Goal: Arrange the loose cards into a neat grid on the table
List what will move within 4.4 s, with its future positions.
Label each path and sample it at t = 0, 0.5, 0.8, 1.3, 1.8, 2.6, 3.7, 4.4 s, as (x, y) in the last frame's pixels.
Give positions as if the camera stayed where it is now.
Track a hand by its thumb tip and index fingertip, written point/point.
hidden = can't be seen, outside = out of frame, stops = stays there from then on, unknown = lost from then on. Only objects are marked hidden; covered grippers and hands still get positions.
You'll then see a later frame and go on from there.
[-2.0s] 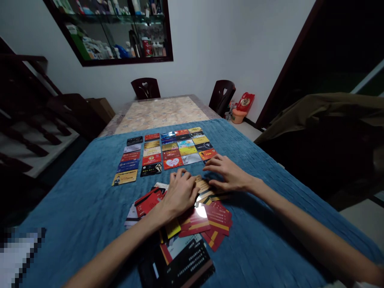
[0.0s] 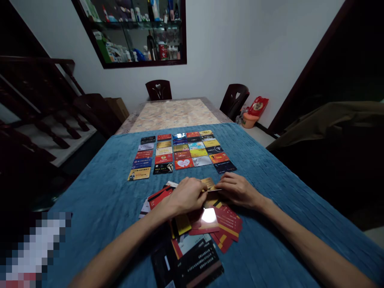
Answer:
gold card: (212, 190) (208, 182) (208, 182) (208, 182) (208, 181) (211, 175) (170, 144) (164, 143)
left hand: (204, 193)/(204, 200) (196, 186)/(204, 188) unknown
right hand: (219, 192)/(213, 189) (220, 185)/(211, 177) (220, 184)/(212, 176) (219, 185)/(210, 175) (218, 184)/(212, 172) (218, 180)/(213, 166) (178, 150)/(173, 141) (171, 146)/(170, 143)

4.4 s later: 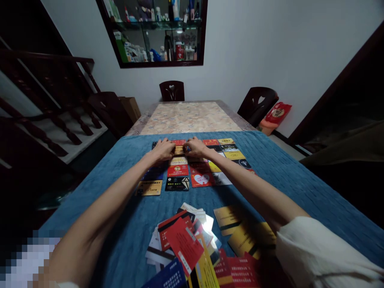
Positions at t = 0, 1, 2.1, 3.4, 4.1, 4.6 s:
red card with white signature strip: (184, 242) (184, 242) (184, 242) (186, 264) (198, 255) (197, 253)
left hand: (171, 155)/(174, 152) (170, 156)/(174, 156) (175, 158)/(178, 156) (174, 225)/(187, 225) (182, 239)/(195, 225) (183, 241)/(193, 227)
right hand: (186, 154)/(184, 150) (187, 154)/(183, 152) (188, 157)/(183, 155) (195, 260)/(189, 248) (203, 240)/(197, 228) (203, 263)/(199, 234)

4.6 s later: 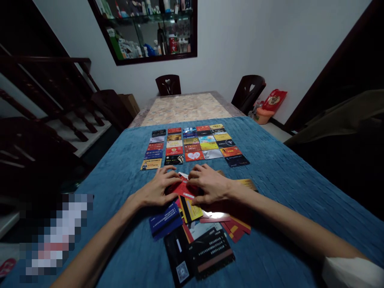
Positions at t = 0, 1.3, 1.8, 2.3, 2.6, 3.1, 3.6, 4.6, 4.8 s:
red card with white signature strip: (183, 189) (182, 181) (182, 180) (180, 180) (179, 179) (180, 174) (183, 168) (173, 148) (174, 150)
left hand: (177, 193)/(185, 185) (167, 183)/(181, 178) (167, 183)/(181, 178) (168, 183)/(179, 178) (168, 180)/(177, 178) (170, 177)/(177, 166) (174, 174)/(177, 164) (167, 153)/(170, 149) (167, 154)/(170, 151)
right hand: (191, 203)/(190, 189) (193, 179)/(189, 181) (194, 178)/(186, 177) (191, 179)/(183, 175) (189, 180)/(182, 173) (191, 177)/(183, 168) (191, 172)/(185, 162) (180, 153)/(178, 144) (180, 153)/(180, 148)

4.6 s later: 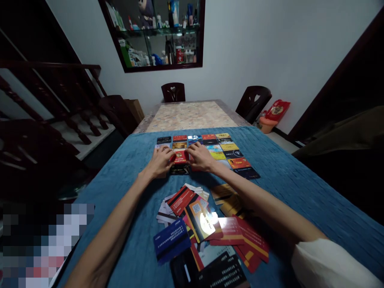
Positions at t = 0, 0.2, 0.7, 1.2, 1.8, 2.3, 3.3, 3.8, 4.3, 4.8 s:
left hand: (173, 162)/(176, 157) (173, 162)/(176, 160) (175, 164)/(178, 162) (175, 163)/(178, 162) (174, 163)/(179, 163) (172, 165)/(177, 164) (171, 173)/(178, 170) (172, 193)/(178, 189) (180, 213)/(183, 199) (178, 209)/(182, 197)
right hand: (187, 162)/(185, 153) (186, 162)/(187, 157) (186, 164)/(188, 161) (186, 164)/(188, 161) (187, 162)/(188, 161) (187, 162)/(188, 161) (194, 169)/(192, 167) (190, 187)/(185, 185) (186, 196)/(183, 194) (185, 201)/(181, 192)

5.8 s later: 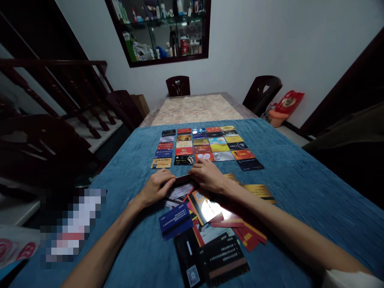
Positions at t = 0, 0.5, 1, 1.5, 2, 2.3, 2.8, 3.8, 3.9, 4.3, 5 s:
red card with black stripe: (183, 180) (184, 178) (183, 175) (181, 179) (181, 178) (182, 175) (183, 174) (183, 168) (183, 167) (185, 164) (171, 149)
left hand: (174, 180)/(178, 183) (174, 179)/(177, 182) (175, 180)/(181, 180) (178, 178)/(182, 175) (176, 176)/(180, 176) (173, 177)/(177, 176) (175, 177)/(179, 173) (173, 169)/(177, 166) (173, 168)/(177, 163) (175, 170)/(179, 159) (161, 155)/(168, 144)
right hand: (193, 176)/(191, 178) (194, 176)/(194, 178) (191, 170)/(189, 172) (187, 172)/(183, 171) (186, 174)/(182, 169) (191, 170)/(189, 171) (192, 170)/(187, 168) (193, 169)/(186, 161) (192, 169)/(187, 160) (190, 170)/(189, 158) (179, 155)/(176, 144)

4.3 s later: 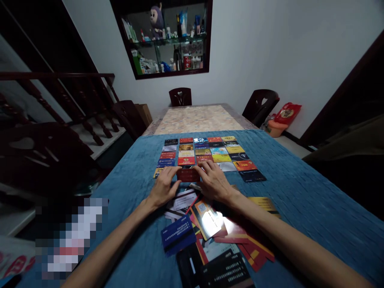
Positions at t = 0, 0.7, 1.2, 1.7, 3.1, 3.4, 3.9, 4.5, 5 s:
red card with black stripe: (188, 174) (174, 158) (167, 153) stops
left hand: (178, 180)/(182, 169) (165, 164)/(171, 154) (159, 158)/(163, 153) (160, 159)/(164, 156) (161, 158)/(165, 157) (162, 158)/(165, 157) (162, 158)/(165, 157) (161, 167)/(163, 161) (161, 166)/(163, 163)
right hand: (193, 180)/(193, 169) (182, 165)/(179, 153) (175, 157)/(173, 153) (173, 158)/(174, 155) (176, 156)/(174, 156) (176, 156)/(174, 156) (175, 156)/(174, 156) (173, 164)/(174, 159) (174, 166)/(176, 161)

